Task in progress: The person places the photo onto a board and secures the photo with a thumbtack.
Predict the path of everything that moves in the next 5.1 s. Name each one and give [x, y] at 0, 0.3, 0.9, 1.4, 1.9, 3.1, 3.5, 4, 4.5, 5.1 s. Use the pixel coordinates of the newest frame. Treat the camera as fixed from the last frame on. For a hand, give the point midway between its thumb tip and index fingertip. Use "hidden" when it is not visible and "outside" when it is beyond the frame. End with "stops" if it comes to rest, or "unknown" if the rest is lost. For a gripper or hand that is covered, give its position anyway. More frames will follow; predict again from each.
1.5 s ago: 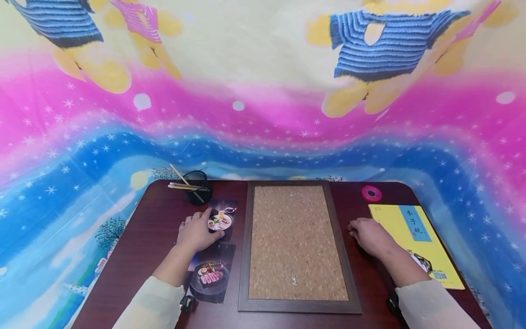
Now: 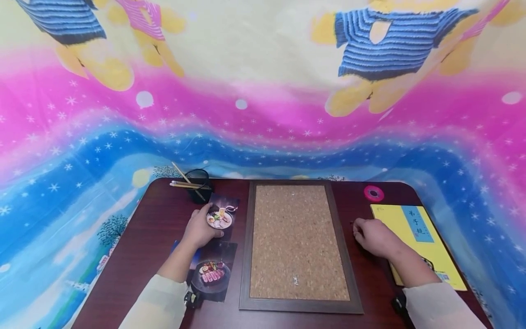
ramen bowl photo: [221, 218] [221, 218] [221, 215] [227, 214] [235, 212] [258, 210] [263, 209] [269, 209] [272, 208] [273, 208]
small thumbtack: hidden hidden hidden hidden hidden [329, 214] [324, 212] [317, 210] [310, 209] [298, 200]
left hand: [218, 218] [218, 218] [219, 215] [224, 213] [234, 212] [256, 209] [262, 208] [266, 207] [269, 209] [271, 211]
right hand: [357, 235] [356, 238] [358, 237] [355, 236] [351, 234] [333, 219] [327, 217] [320, 215] [313, 212] [301, 204]

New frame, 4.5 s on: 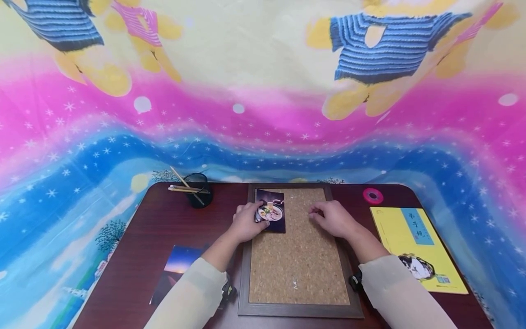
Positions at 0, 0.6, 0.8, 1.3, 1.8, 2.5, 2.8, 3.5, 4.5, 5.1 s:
small thumbtack: [309, 212] [297, 203] [293, 202] [282, 196] [276, 192] [271, 191] stops
right hand: [312, 215] [299, 207] [295, 206] [285, 199] [280, 193] [274, 191] stops

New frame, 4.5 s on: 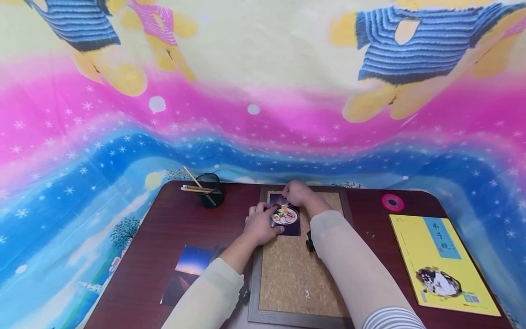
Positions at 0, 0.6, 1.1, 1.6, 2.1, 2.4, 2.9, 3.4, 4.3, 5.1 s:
left hand: [282, 217] [282, 217] [282, 217] [282, 216] [283, 218] [282, 220] [270, 221] [250, 228] [239, 255] [228, 280]
right hand: [286, 196] [287, 194] [287, 192] [287, 192] [307, 193] [319, 198] [333, 210] [356, 218] [378, 238] [377, 240]

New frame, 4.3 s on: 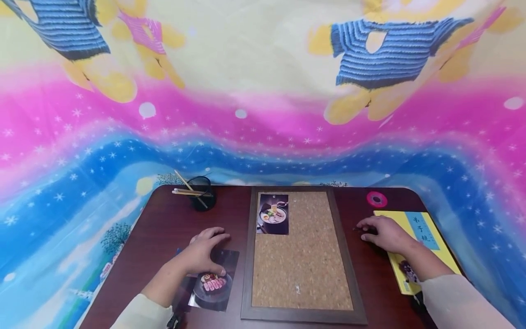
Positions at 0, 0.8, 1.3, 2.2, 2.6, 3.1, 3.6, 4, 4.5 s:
steak plate photo: [214, 281] [215, 281] [216, 279] [216, 277] [215, 273] [218, 264] [222, 253] [229, 248] [240, 242]
small thumbtack: hidden hidden hidden hidden hidden hidden [356, 227] [354, 226] [348, 219]
left hand: [230, 254] [220, 279] [220, 279] [219, 275] [220, 271] [222, 261] [227, 251] [233, 246] [244, 239]
right hand: [363, 233] [362, 235] [362, 236] [362, 236] [361, 236] [361, 235] [361, 230] [359, 228] [353, 221]

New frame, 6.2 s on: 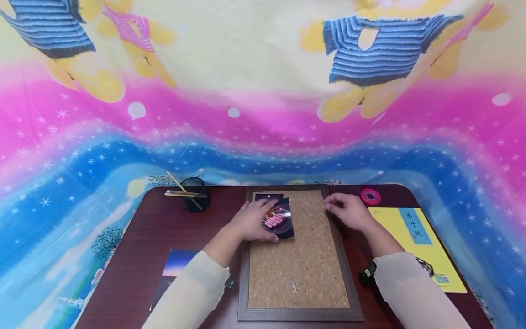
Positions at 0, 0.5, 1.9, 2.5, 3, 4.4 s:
steak plate photo: [277, 219] [288, 217] [304, 212] stops
small thumbtack: [325, 204] [324, 202] [317, 195] [310, 192] [304, 192] [300, 192]
left hand: [280, 219] [290, 217] [307, 212] [308, 218] stops
right hand: [328, 204] [327, 202] [320, 196] [314, 193] [307, 193] [303, 192]

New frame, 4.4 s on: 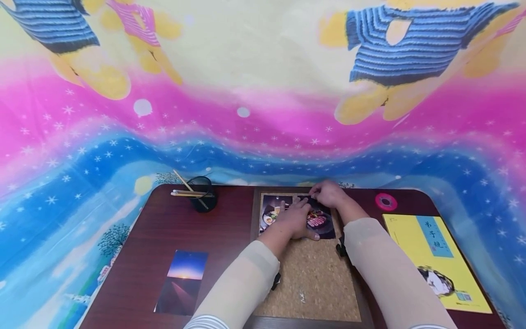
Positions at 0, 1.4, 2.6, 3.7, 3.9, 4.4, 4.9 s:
left hand: [319, 223] [320, 222] [294, 225] [249, 232] [243, 235] unknown
right hand: [314, 195] [314, 195] [319, 197] [344, 213] [350, 218] [362, 226] [368, 235]

